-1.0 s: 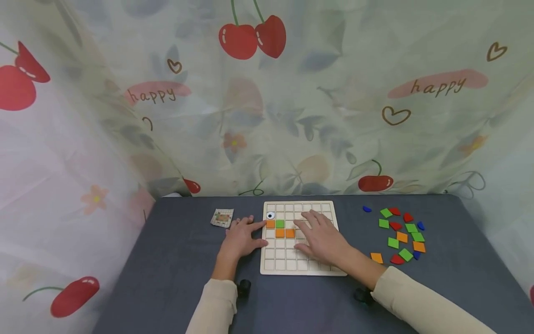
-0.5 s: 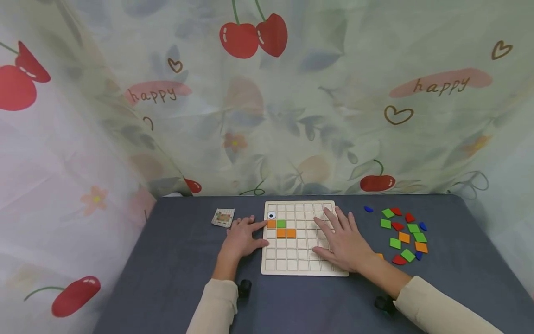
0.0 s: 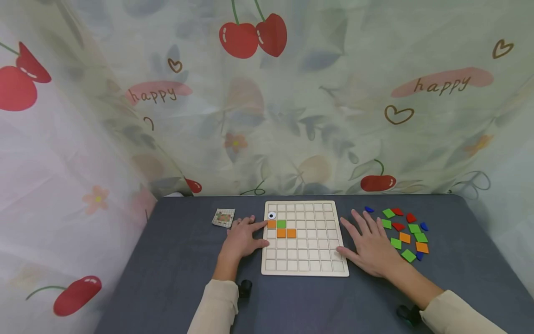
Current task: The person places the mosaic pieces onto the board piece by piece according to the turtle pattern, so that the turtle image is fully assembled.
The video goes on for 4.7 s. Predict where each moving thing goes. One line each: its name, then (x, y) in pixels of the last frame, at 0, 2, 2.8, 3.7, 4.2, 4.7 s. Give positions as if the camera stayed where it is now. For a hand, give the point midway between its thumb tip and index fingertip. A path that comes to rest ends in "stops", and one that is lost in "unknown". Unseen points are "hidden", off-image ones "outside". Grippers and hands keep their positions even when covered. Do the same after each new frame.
orange square tile: hidden (364, 244) (321, 238) (292, 243) stops
right hand: (337, 232) (357, 244) (318, 237) (290, 241) (289, 240) (293, 234)

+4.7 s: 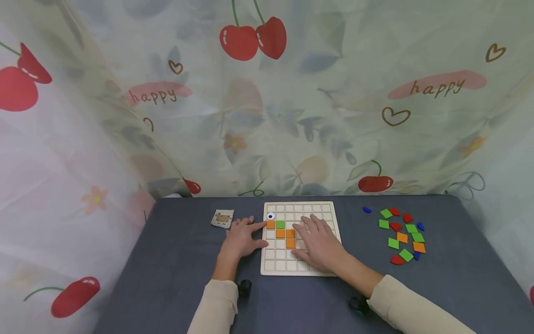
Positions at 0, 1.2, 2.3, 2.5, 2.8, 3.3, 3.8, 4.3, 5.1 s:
blue semicircle tile: (366, 210) hidden (367, 215) (364, 218) (355, 220) (331, 225) (308, 243) (292, 252) (291, 256)
right hand: (292, 234) (345, 217) (362, 218) (358, 218) (350, 220) (328, 226) (305, 243) (290, 250) (290, 254)

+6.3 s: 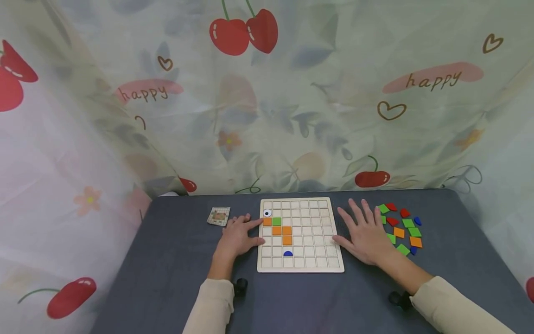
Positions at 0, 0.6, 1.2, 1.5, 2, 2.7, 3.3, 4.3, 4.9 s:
green square tile: (383, 219) (383, 219) (381, 220) (373, 218) (342, 218) (304, 233) (298, 240) stops
right hand: (334, 221) (367, 217) (376, 220) (368, 218) (339, 217) (302, 232) (295, 238) (308, 231) (345, 220)

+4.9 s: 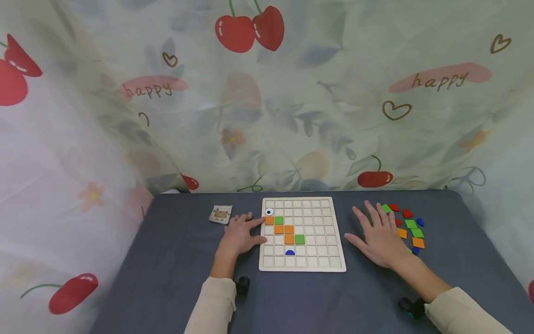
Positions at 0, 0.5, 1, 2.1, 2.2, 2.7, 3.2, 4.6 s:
red quarter-circle tile: (398, 223) (398, 223) (398, 223) (383, 218) (378, 218) (348, 213) (344, 243) (337, 228)
right hand: (347, 220) (377, 217) (392, 219) (371, 216) (367, 216) (342, 212) (326, 215) (330, 229)

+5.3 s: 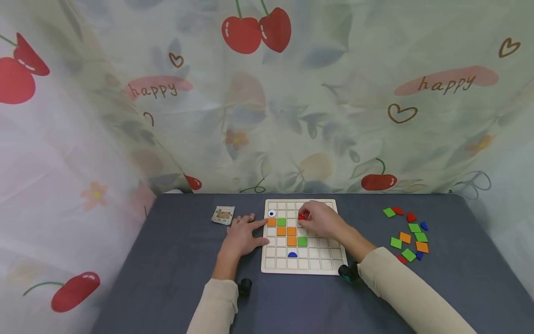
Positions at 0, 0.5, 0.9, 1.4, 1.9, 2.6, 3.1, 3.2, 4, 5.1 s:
red quarter-circle tile: (303, 216) (285, 212) (282, 210) stops
green square tile: (389, 212) (389, 212) (389, 212) (389, 212) (389, 212) (389, 212) (389, 212) (389, 213) (387, 215) (341, 218)
right hand: (298, 218) (280, 213) (278, 211) (280, 210) (287, 210) (320, 220) (352, 216) (356, 216) (382, 215) (338, 217)

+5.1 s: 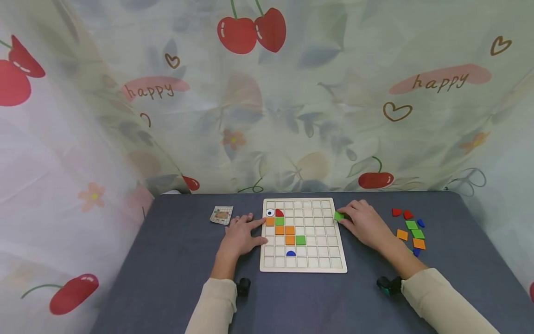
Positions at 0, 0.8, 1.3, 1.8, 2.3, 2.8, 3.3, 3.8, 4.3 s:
green square tile: (339, 216) (299, 229) stops
right hand: (336, 215) (297, 228) (298, 228) (299, 225) (330, 217) (360, 211) (385, 209) (391, 214) (380, 212)

